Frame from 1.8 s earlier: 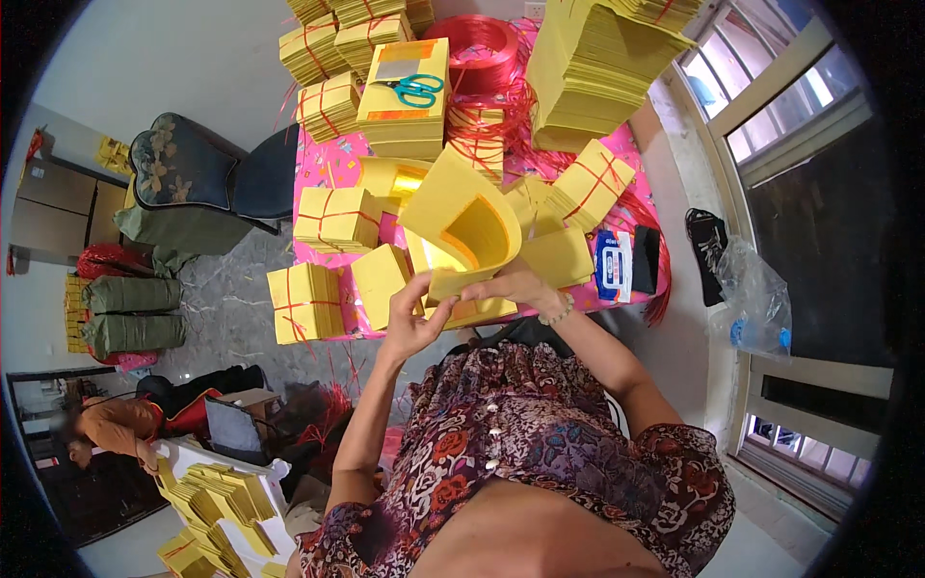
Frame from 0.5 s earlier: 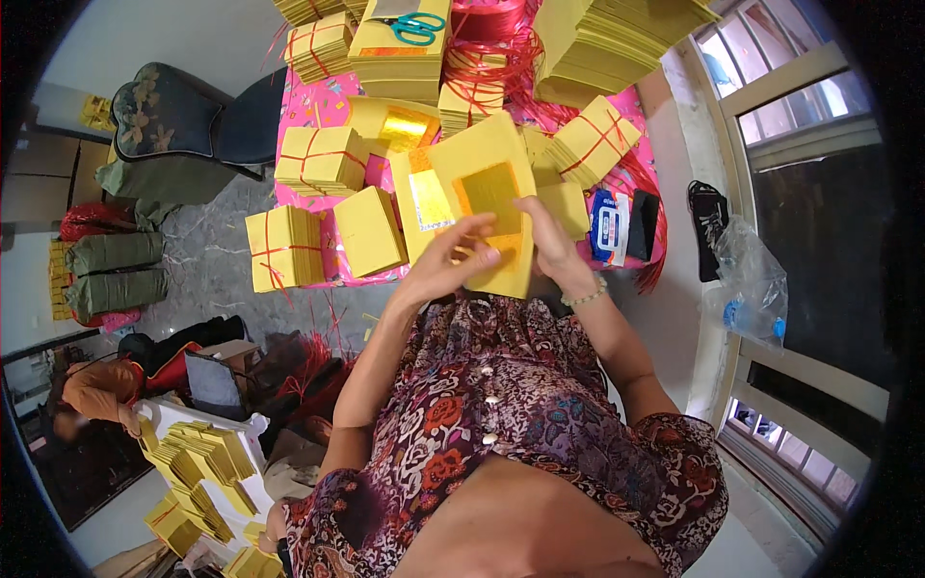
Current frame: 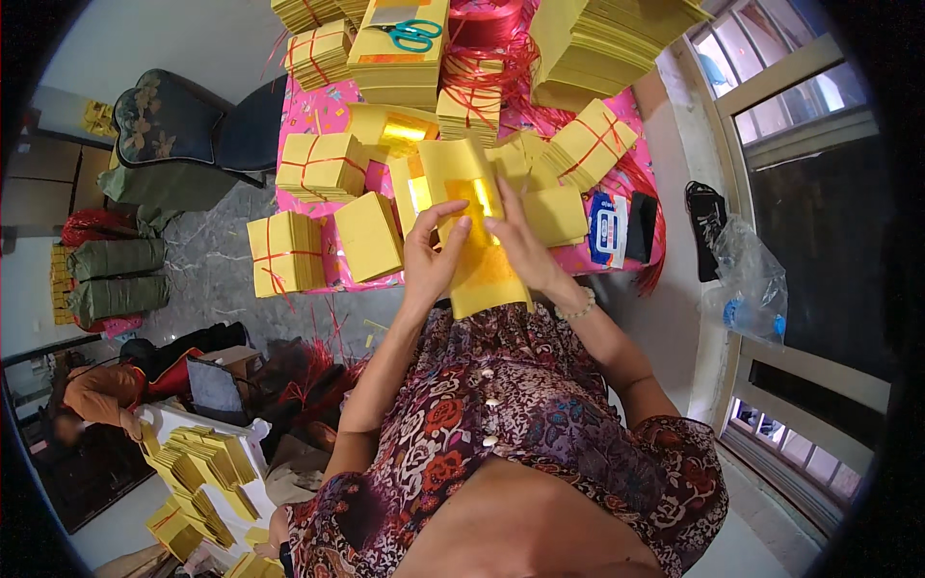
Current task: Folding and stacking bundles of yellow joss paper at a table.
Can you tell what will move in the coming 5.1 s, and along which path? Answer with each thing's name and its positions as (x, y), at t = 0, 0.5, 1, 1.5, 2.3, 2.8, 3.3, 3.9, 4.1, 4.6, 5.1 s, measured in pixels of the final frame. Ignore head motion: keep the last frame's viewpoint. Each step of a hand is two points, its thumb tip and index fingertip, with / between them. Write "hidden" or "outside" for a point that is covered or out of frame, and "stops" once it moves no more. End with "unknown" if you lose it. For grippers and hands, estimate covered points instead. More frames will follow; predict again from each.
sheaf of yellow joss paper: (473, 228) (465, 217) (475, 208) (475, 201) (474, 203) (475, 201) (478, 197) (479, 199) (476, 210) (440, 262) (434, 266)
left hand: (465, 226)/(462, 205) (484, 232)/(477, 220) (473, 219)/(470, 215) (483, 217)/(478, 211) unknown
right hand: (492, 214)/(496, 184) (470, 245)/(500, 177) (527, 198)/(492, 171) (511, 206)/(488, 171) (511, 206)/(483, 179) (510, 207)/(481, 177) (514, 203)/(478, 183) (517, 203)/(483, 184) (515, 214)/(483, 197) (433, 118)/(435, 116) (424, 126)/(425, 122)

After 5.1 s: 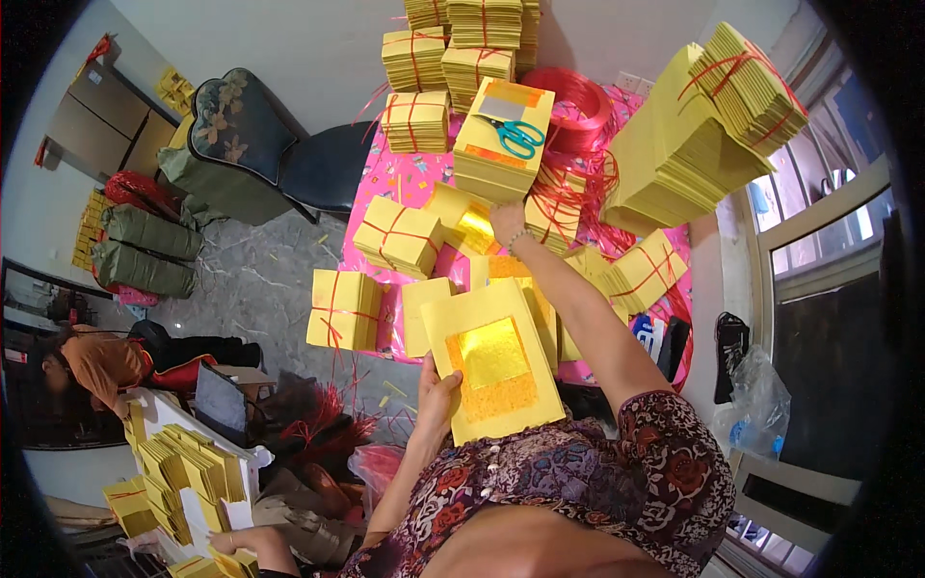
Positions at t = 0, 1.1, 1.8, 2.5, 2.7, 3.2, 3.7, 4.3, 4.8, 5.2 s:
sheaf of yellow joss paper: (491, 361) (494, 350) (493, 322) (488, 340) (490, 334) (508, 344) (514, 363) (516, 325) (520, 319) (518, 317)
loose yellow joss sheet with gold foil: (462, 220) (503, 206) (547, 312) (544, 316) (594, 272) (594, 274) (508, 304) (549, 304) (557, 306) (549, 324)
left hand: (460, 373)/(444, 342) (465, 350)/(465, 318) (510, 314)/(514, 294) (494, 310)/(502, 296) (467, 323)/(467, 302) (484, 326)/(483, 301) (512, 331)/(507, 311) (545, 338)/(537, 306) (554, 348)/(540, 309) (539, 334)/(536, 312)
right hand: (497, 220)/(499, 216) (575, 236)/(575, 227) (577, 345)/(569, 343) (584, 345)/(578, 345) (630, 323)/(625, 319) (628, 319)/(622, 315) (547, 360)/(551, 347) (544, 352)/(542, 315) (551, 360)/(543, 320) (556, 353)/(544, 318)

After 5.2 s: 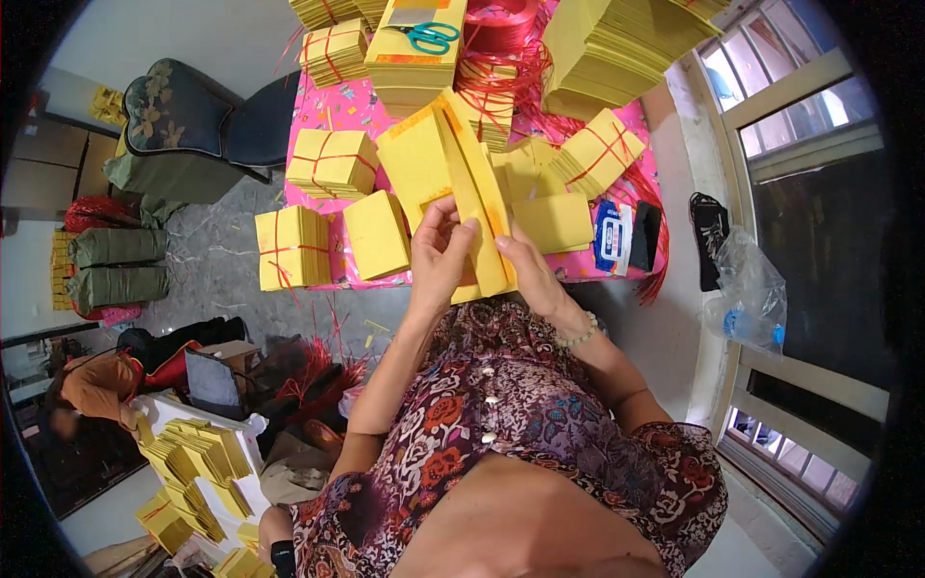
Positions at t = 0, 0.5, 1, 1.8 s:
sheaf of yellow joss paper: (448, 205) (462, 220) stops
loose yellow joss sheet with gold foil: (468, 195) (332, 238) (357, 151) (406, 132)
left hand: (475, 220)/(468, 197) (330, 250)/(325, 234) (361, 152)/(359, 142) (409, 113)/(395, 108)
right hand: (496, 236)/(480, 202) (503, 241)/(489, 221) (501, 254)/(500, 240) (499, 261)/(504, 239)

